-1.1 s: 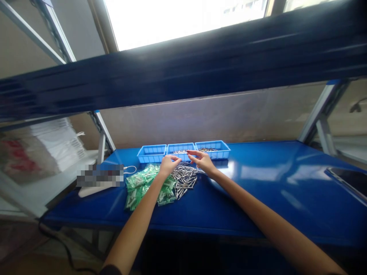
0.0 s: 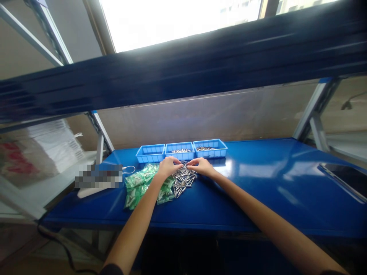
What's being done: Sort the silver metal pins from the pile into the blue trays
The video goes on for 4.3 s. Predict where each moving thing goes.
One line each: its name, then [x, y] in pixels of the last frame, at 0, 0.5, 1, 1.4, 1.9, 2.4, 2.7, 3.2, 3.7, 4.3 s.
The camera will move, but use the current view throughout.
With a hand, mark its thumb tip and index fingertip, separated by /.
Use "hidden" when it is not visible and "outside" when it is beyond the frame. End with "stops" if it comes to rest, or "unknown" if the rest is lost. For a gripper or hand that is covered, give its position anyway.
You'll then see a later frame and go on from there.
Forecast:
silver metal pin: hidden [185, 165] [186, 165] [186, 165] [185, 165] [186, 164] [187, 159] [187, 157] [184, 158] [187, 151]
left hand: [183, 165]/[181, 166] [184, 165]/[181, 165] [183, 165]/[181, 165] [182, 163]/[181, 164] [182, 161]/[181, 162] [182, 159]/[182, 160] [187, 161]/[187, 163] [187, 158]/[186, 162] [186, 155]/[184, 156] [182, 152]/[182, 153]
right hand: [188, 168]/[187, 166] [187, 165]/[189, 167] [188, 167]/[189, 168] [188, 167]/[189, 167] [188, 167]/[188, 166] [188, 165]/[188, 165] [188, 156]/[188, 161] [188, 155]/[188, 159] [184, 161]/[184, 163] [190, 153]/[190, 154]

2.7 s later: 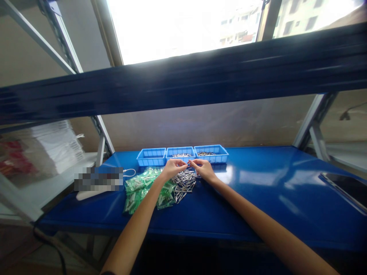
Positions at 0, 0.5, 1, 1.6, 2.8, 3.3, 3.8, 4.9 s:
silver metal pin: [188, 163] [188, 162] [185, 163] [188, 156] [193, 159] [193, 159] [189, 156] hidden
left hand: [188, 165]/[187, 168] [188, 163]/[186, 167] [187, 159]/[185, 161] [183, 157]/[182, 158] [186, 165]/[183, 166] [183, 162]/[183, 166] [180, 164]/[179, 169] [181, 165]/[179, 168]
right hand: [189, 161]/[189, 165] [189, 160]/[189, 164] [185, 165]/[184, 168] [191, 158]/[191, 159] [193, 158]/[194, 163] [193, 158]/[194, 162] [191, 157]/[189, 155] [194, 174]/[198, 170]

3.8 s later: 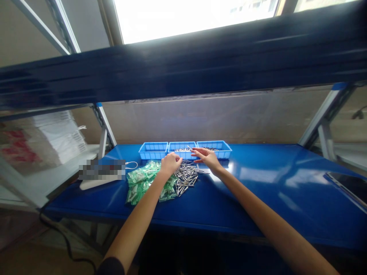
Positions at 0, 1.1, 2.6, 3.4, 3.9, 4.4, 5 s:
silver metal pin: hidden hidden [194, 169] [192, 159] [191, 155] stops
left hand: [182, 158]/[180, 163] [183, 159]/[181, 162] [183, 159]/[181, 163] [192, 162]/[190, 163] [191, 158]/[189, 159] [189, 155]/[188, 156] [187, 153]/[187, 153]
right hand: [194, 151]/[192, 150] [196, 169]/[199, 165] [195, 170]/[198, 170] [191, 158]/[191, 159] [192, 155]/[190, 155] [191, 155]/[190, 151] [191, 156]/[190, 158]

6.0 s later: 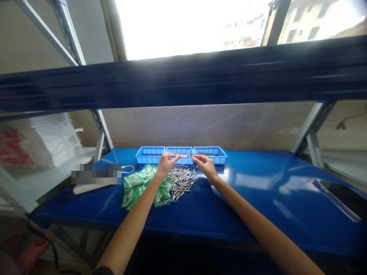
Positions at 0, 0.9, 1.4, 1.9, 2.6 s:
left hand: [181, 155]/[180, 158] [175, 162]/[175, 167] [176, 160]/[174, 164] [178, 163]/[177, 167] [178, 163]/[176, 168]
right hand: [192, 158]/[191, 158] [196, 156]/[193, 155] [191, 165]/[192, 164] [188, 171]/[192, 167] [189, 172]/[191, 168]

